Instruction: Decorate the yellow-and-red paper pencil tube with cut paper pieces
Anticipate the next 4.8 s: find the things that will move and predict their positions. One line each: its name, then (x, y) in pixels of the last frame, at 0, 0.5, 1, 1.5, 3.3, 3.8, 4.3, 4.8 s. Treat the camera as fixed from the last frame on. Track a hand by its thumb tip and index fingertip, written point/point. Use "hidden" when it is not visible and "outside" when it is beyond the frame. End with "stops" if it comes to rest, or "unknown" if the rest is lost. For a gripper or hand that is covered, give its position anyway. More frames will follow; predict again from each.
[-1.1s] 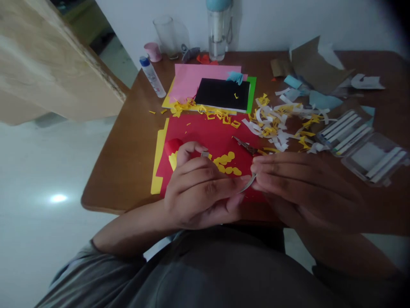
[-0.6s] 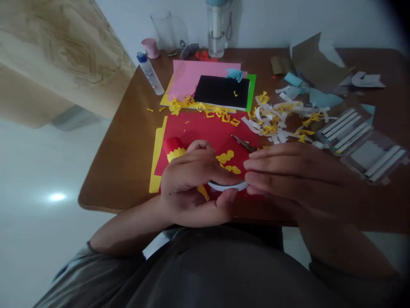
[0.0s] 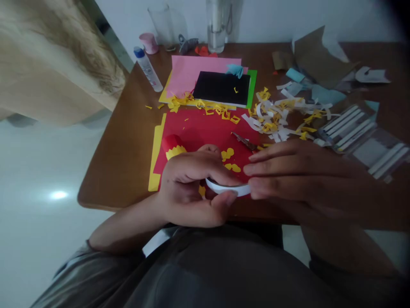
curved white paper strip: (229, 189) (229, 186) (229, 185) (243, 160) (247, 179) (250, 182) (247, 173) (236, 165)
left hand: (247, 213)/(238, 195) (247, 206)/(240, 191) (253, 211)/(241, 191) (238, 173)/(250, 178) (243, 195)/(249, 186) (243, 198)/(246, 187) (239, 183)/(247, 175) (237, 175)/(239, 174)
right hand: (258, 189)/(248, 195) (256, 188)/(248, 195) (249, 188)/(246, 185) (249, 184)/(250, 163) (264, 178)/(256, 178) (257, 183)/(259, 182) (251, 174)/(257, 179) (248, 168)/(245, 170)

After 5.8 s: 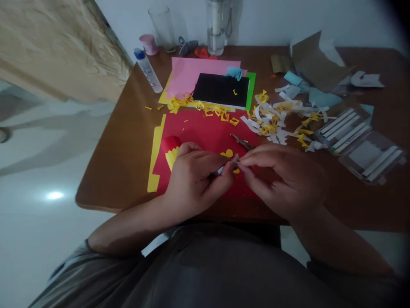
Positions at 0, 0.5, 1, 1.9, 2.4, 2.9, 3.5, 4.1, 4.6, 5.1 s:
yellow-and-red paper pencil tube: (172, 158) (172, 158) (172, 158) (172, 158) (187, 177) (207, 155) (212, 157) (242, 102) (230, 108) (226, 106)
curved white paper strip: (229, 165) (228, 163) (233, 163) (225, 134) (224, 136) (224, 136) (224, 136) hidden hidden hidden
left hand: (234, 165)/(222, 181) (236, 164)/(221, 182) (238, 157)/(229, 182) (204, 137)/(184, 114) (192, 145)/(186, 121) unknown
right hand: (242, 166)/(238, 169) (242, 163)/(238, 167) (242, 165)/(242, 171) (239, 149)/(241, 115) (223, 166)/(227, 128) (217, 184)/(229, 128) (215, 186)/(234, 123) (228, 160)/(247, 110) (255, 140)/(253, 138) (240, 164)/(245, 159)

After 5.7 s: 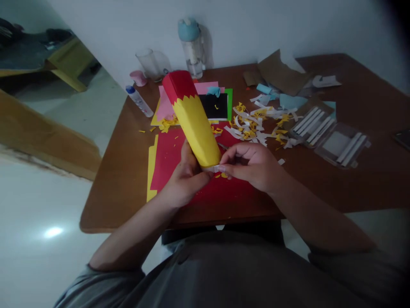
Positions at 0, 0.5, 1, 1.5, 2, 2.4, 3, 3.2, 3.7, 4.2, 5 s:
yellow-and-red paper pencil tube: (193, 124) (191, 121) (179, 116) (182, 115) (181, 119) (179, 117) (201, 115) (202, 115) (205, 117) (209, 123) (216, 130)
left hand: (217, 171)/(203, 132) (223, 174)/(199, 131) (221, 179)/(198, 145) (222, 187)/(207, 149) (212, 171)/(201, 150) (213, 170)/(200, 134) (216, 171)/(211, 139) (217, 172)/(211, 138) (215, 169)/(209, 136) (216, 167)/(216, 145) (216, 170)/(220, 150)
right hand: (213, 177)/(223, 167) (211, 174)/(223, 167) (212, 172)/(231, 153) (213, 179)/(228, 156) (222, 169)/(218, 164) (224, 163)/(213, 159) (221, 165)/(219, 165) (220, 166)/(219, 167) (220, 167)/(222, 168) (219, 170)/(224, 171) (227, 171)/(226, 177)

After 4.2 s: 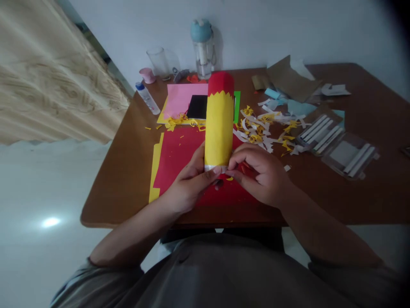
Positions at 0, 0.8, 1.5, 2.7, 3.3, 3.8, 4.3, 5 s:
yellow-and-red paper pencil tube: (219, 124) (225, 132) (219, 128) (210, 125) (205, 125) (197, 121) (185, 113) (195, 120)
small white tape backing piece: hidden (226, 175) (224, 175) (223, 168) (224, 163) (222, 161) (223, 159) (220, 163)
left hand: (224, 169)/(223, 147) (224, 172)/(227, 152) (221, 170)/(218, 154) (212, 158)/(217, 148) (212, 156)/(215, 148) (208, 153)/(210, 144) (213, 159)/(201, 130) (205, 152)/(208, 141)
right hand: (226, 172)/(232, 173) (234, 173)/(233, 180) (233, 176)/(233, 183) (229, 170)/(227, 170) (228, 174)/(222, 163) (233, 174)/(222, 160) (235, 168)/(225, 161) (238, 167)/(228, 168)

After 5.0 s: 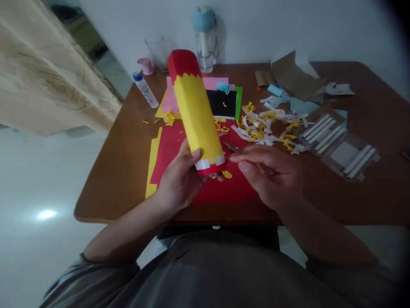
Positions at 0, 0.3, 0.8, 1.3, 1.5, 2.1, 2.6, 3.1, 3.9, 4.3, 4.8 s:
yellow-and-red paper pencil tube: (196, 114) (213, 120) (215, 123) (216, 123) (220, 126) (221, 130) (222, 133) (222, 136) (210, 130) (192, 123) (179, 120)
small white tape backing piece: (220, 160) (225, 170) (225, 171) (225, 172) (225, 174) (225, 174) (226, 176) (228, 178) (235, 177) hidden hidden
left hand: (205, 148)/(209, 137) (214, 156)/(218, 144) (216, 156)/(218, 148) (219, 156)/(219, 149) (219, 158)/(219, 152) (218, 157)/(218, 157) (221, 157)/(220, 158) (222, 158)/(219, 162) (204, 141)/(216, 146) (198, 142)/(208, 137) (216, 156)/(201, 130)
right hand: (239, 165)/(230, 166) (230, 172)/(227, 171) (229, 173)/(225, 174) (228, 172)/(224, 172) (227, 174)/(226, 175) (227, 175)/(228, 178) (229, 174)/(228, 175) (236, 173)/(235, 180) (239, 176)/(241, 182) (283, 124)/(292, 108) (230, 167)/(228, 162)

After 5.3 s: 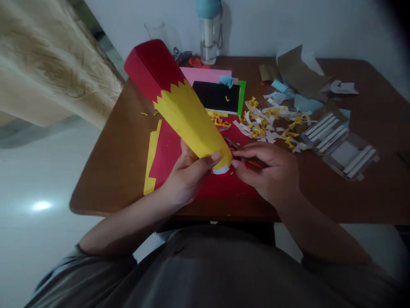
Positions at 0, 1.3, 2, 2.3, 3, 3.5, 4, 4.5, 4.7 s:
yellow-and-red paper pencil tube: (182, 111) (185, 115) (175, 116) (179, 113) (184, 115) (207, 122) (217, 129) stops
left hand: (224, 153)/(205, 123) (223, 153)/(206, 124) (212, 142)/(200, 118) (205, 138)/(205, 122) (212, 152)/(209, 135) (213, 150)/(225, 141) (219, 155)/(223, 141) (221, 153)/(230, 146) (222, 154)/(231, 147)
right hand: (232, 163)/(231, 159) (231, 161)/(233, 165) (233, 166)/(225, 152) (230, 171)/(220, 153) unknown

